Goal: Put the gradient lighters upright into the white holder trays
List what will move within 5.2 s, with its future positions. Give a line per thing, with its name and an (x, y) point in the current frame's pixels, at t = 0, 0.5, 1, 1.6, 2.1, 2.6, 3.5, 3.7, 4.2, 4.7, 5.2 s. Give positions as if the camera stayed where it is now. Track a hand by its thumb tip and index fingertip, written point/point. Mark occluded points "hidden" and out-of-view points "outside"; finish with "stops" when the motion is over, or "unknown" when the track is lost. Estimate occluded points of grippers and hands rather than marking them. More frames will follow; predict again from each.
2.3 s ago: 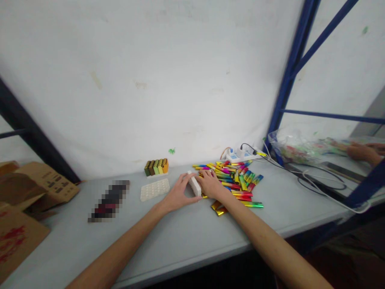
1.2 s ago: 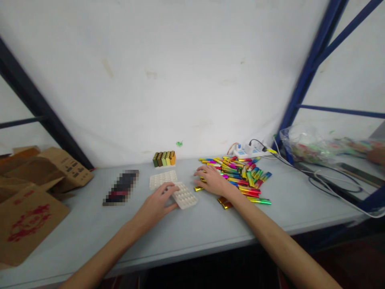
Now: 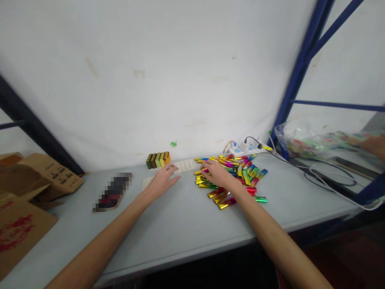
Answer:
white holder tray: (150, 182) (158, 185) (186, 189) (188, 186) stops
blue and gold gradient lighter: hidden hidden hidden hidden (230, 155) (231, 155) (220, 156) (219, 159) (221, 162) (217, 162) (175, 174)
left hand: (180, 175)/(179, 170) (157, 194)/(158, 184) (185, 200)/(185, 182) (185, 198)/(184, 181) (186, 198)/(184, 181) (186, 197)/(184, 181) (186, 197)/(185, 182) (186, 198)/(184, 182) (184, 199)/(182, 179) (180, 200)/(178, 185) (181, 202)/(178, 185)
right hand: (202, 171)/(201, 170) (223, 159)/(221, 159) (224, 171)/(225, 170) (224, 173)/(224, 169) (225, 157)/(228, 158) (224, 157)/(229, 157) (215, 159)/(218, 164) (213, 159)/(217, 166) (215, 160)/(221, 167) (209, 161)/(217, 168) (172, 172)/(182, 177)

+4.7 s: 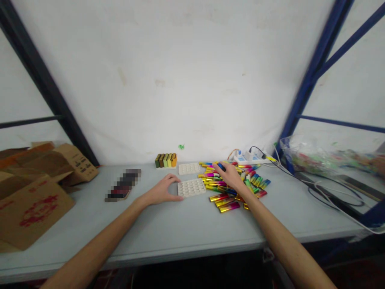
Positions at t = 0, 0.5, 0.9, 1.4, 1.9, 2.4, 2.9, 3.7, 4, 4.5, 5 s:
blue and gold gradient lighter: (221, 167) (163, 180) (168, 183) stops
magenta and gold gradient lighter: hidden hidden hidden hidden (208, 169) (205, 159) (198, 167) (198, 171) (192, 170) (186, 180) (181, 180)
right hand: (214, 165)/(220, 173) (178, 172)/(186, 177) (179, 179)/(184, 181) (204, 168)/(206, 168) (206, 177)/(208, 176) (205, 161)/(206, 161) (194, 163)/(194, 167) (191, 168)/(196, 177) (186, 171)/(191, 176) (181, 180)/(188, 184) (180, 183)/(187, 180)

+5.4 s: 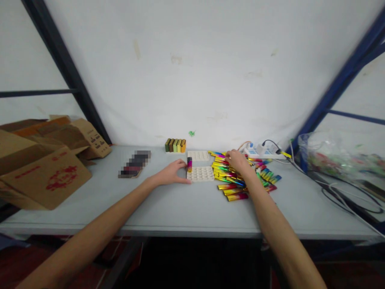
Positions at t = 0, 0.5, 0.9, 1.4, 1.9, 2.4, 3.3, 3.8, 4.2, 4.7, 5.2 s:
silver and gold gradient lighter: hidden hidden (237, 159) (214, 162) (200, 162) (200, 166) (194, 170) (190, 171) stops
right hand: (228, 157)/(227, 157) (241, 167)/(238, 167) (236, 160)/(237, 164) (210, 155)/(214, 160) (195, 160)/(201, 166) (200, 160)/(203, 170) (192, 163)/(195, 169) (189, 169)/(192, 170) (220, 155)/(222, 156) (238, 189)/(240, 185) (230, 168)/(231, 166)

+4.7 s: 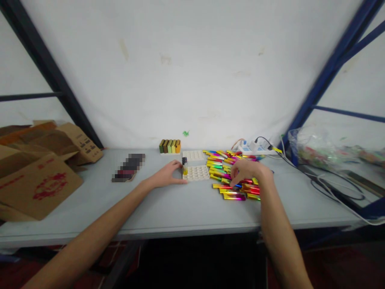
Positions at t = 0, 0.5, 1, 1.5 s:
blue and gold gradient lighter: hidden (225, 161) (208, 152) (198, 157)
right hand: (233, 186)/(235, 182) (225, 166)/(225, 164) (206, 147)/(204, 152) (189, 154)/(195, 164)

